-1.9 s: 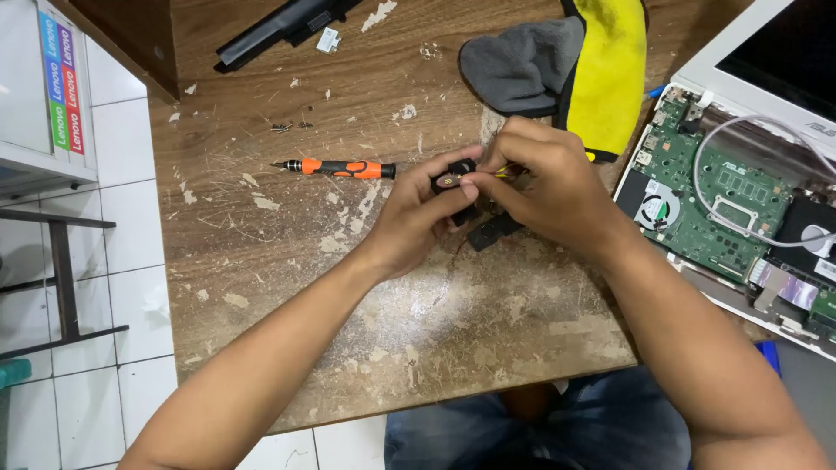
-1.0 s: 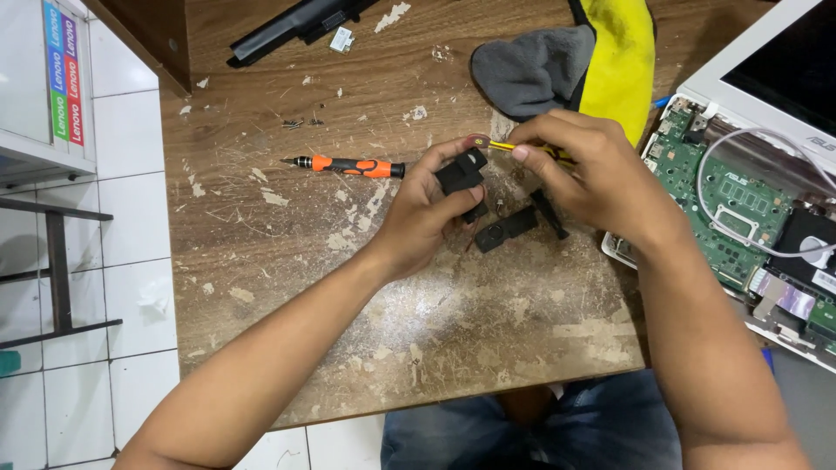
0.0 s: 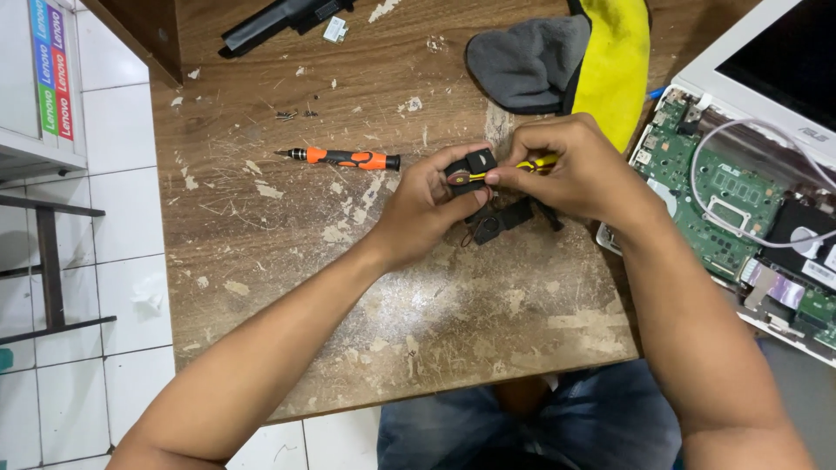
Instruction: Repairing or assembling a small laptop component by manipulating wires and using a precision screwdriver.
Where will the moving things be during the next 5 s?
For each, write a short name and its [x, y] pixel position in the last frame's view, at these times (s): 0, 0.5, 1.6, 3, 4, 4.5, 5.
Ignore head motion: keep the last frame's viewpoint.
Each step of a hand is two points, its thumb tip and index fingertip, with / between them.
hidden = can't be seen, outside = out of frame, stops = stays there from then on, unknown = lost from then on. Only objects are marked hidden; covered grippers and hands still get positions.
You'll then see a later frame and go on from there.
yellow and black handled small tool: [509, 168] [524, 162] [542, 158] [543, 169] [541, 169] [537, 167] [529, 168]
left hand: [487, 194]/[490, 147] [488, 184]/[488, 138] [485, 185]/[490, 144] [487, 194]/[494, 147] [492, 204]/[505, 160] [488, 196]/[498, 155] [486, 192]/[494, 149]
right hand: [484, 180]/[508, 175] [502, 174]/[527, 166] [521, 170]/[549, 171] [527, 179]/[540, 187] [527, 184]/[528, 181] [520, 175]/[533, 180] [510, 178]/[526, 181]

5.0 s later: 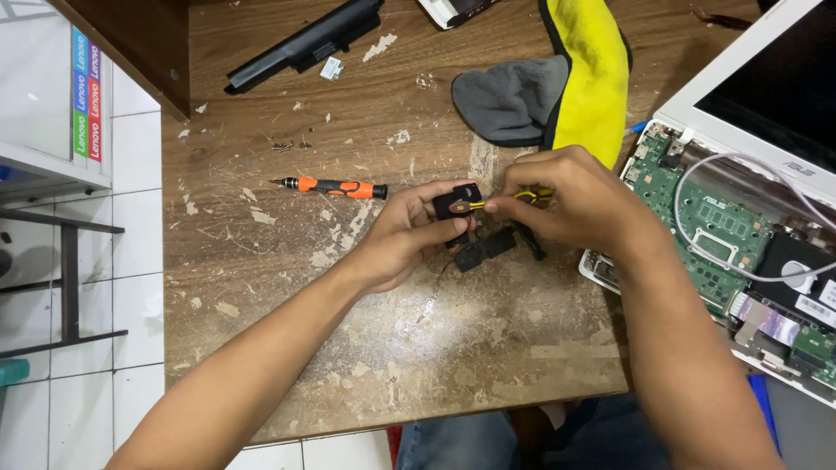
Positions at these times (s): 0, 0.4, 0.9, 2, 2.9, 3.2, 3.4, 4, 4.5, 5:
small black laptop speaker module: [456, 206] [455, 207] [454, 206] [451, 218] [451, 219] [452, 220] [452, 223] [452, 226] [450, 226] [447, 208]
yellow and black handled small tool: [507, 201] [517, 200] [508, 200] [491, 200] [490, 209] [494, 208] [495, 206] [494, 209] [491, 207] [501, 206]
left hand: [467, 223]/[477, 181] [467, 226]/[475, 183] [468, 228]/[479, 181] [471, 228]/[477, 184] [471, 231]/[477, 188] [472, 235]/[479, 195] [472, 239]/[480, 197] [470, 241]/[482, 202] [470, 237]/[480, 196] [467, 232]/[473, 185]
right hand: [489, 210]/[504, 213] [504, 207]/[521, 214] [500, 208]/[513, 212] [477, 201]/[488, 207] [473, 208]/[505, 214] [476, 209]/[507, 215] [484, 208]/[507, 216] [482, 209]/[511, 215] [478, 208]/[507, 214] [486, 213]/[516, 219]

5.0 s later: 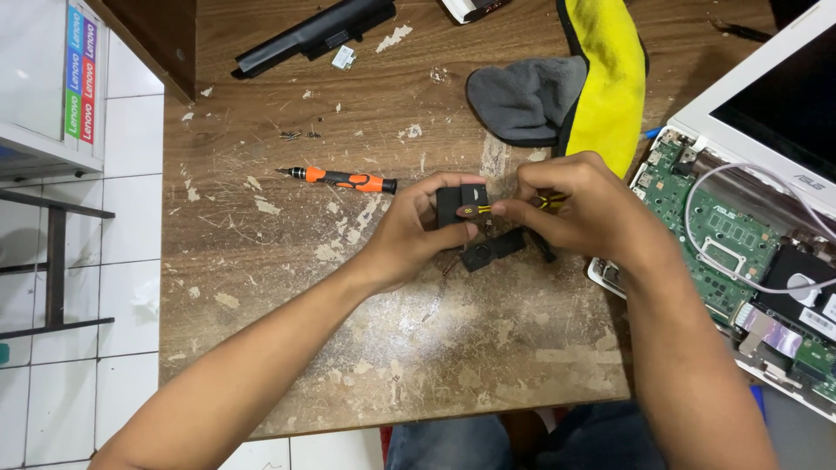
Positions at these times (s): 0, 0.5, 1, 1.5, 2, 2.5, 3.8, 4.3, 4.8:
yellow and black handled small tool: [515, 205] [513, 204] [516, 198] [509, 197] [510, 197] [514, 196] [502, 186] stops
left hand: [479, 230]/[485, 183] [480, 230]/[488, 186] [473, 220]/[488, 182] [452, 212]/[478, 175] [450, 216]/[476, 174] [449, 215]/[475, 174] [467, 201]/[482, 173] stops
right hand: [498, 212]/[529, 219] [497, 205]/[530, 216] [508, 200]/[541, 209] [492, 196]/[521, 206] [499, 199]/[529, 204] [501, 199]/[531, 201] [482, 181]/[505, 187] stops

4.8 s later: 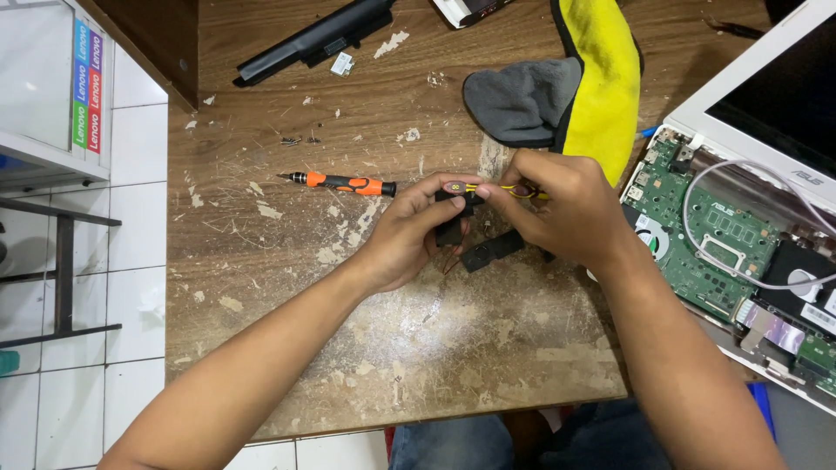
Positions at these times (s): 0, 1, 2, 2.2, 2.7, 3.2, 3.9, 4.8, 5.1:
yellow and black handled small tool: [500, 191] [498, 193] [497, 196] [498, 197] [497, 197] [497, 208] [495, 197] [498, 197] [502, 193]
left hand: [461, 197]/[480, 176] [465, 216]/[482, 188] [448, 207]/[480, 188] [454, 203]/[481, 197] [456, 200]/[482, 202] [453, 225]/[474, 180] [457, 235]/[481, 190] [453, 224]/[478, 191] [455, 226]/[481, 185]
right hand: [480, 185]/[504, 193] [480, 187]/[503, 196] [479, 190]/[504, 202] [479, 193]/[503, 202] [477, 191]/[502, 204] [477, 208]/[509, 213] [475, 196]/[504, 203] [484, 195]/[516, 207] [487, 189]/[519, 202]

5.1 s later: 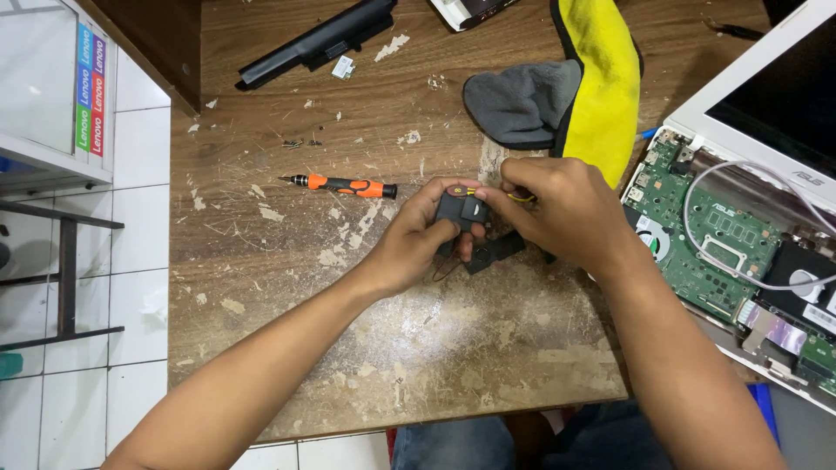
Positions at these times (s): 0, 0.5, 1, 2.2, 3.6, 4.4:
yellow and black handled small tool: [502, 195] [520, 177] [529, 189] [514, 206] [518, 201] [517, 197]
left hand: [455, 228]/[481, 187] [463, 224]/[475, 188] [471, 220]/[481, 215] [474, 233]/[486, 226] [466, 225]/[481, 211] [462, 210]/[493, 195]
right hand: [487, 191]/[518, 203] [507, 166]/[528, 185] [509, 180]/[542, 208] [486, 198]/[529, 213] [496, 197]/[534, 213] [492, 189]/[527, 201]

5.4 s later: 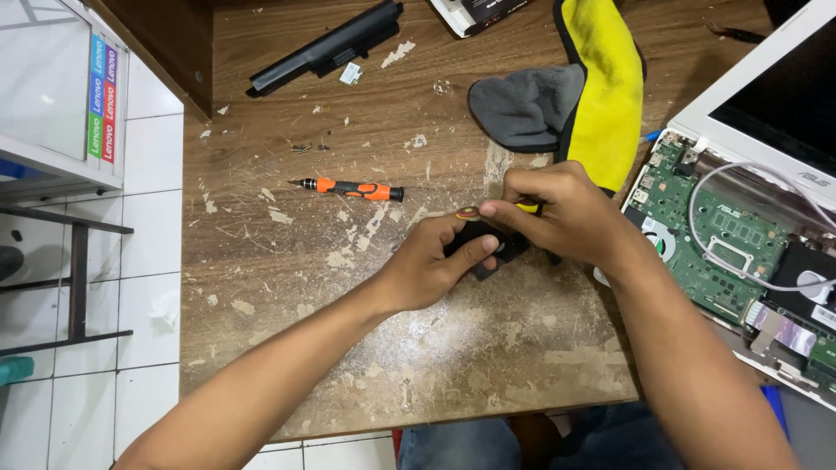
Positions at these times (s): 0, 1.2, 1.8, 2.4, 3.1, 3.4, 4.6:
small black laptop speaker module: [478, 236] [459, 217] [475, 240] [469, 232] [478, 241] [479, 240] [478, 234]
yellow and black handled small tool: [512, 209] [534, 206] [513, 217] [524, 215] [513, 215] [511, 210] [511, 208]
left hand: [493, 239]/[492, 263] [460, 207]/[479, 214] [484, 233]/[495, 254] [476, 221]/[484, 244] [482, 237]/[490, 260] [483, 237]/[493, 259] [484, 231]/[498, 246]
right hand: [480, 203]/[514, 218] [512, 212]/[559, 217] [484, 213]/[521, 227] [497, 211]/[538, 226] [486, 209]/[524, 226] [485, 202]/[524, 225] [481, 204]/[518, 219]

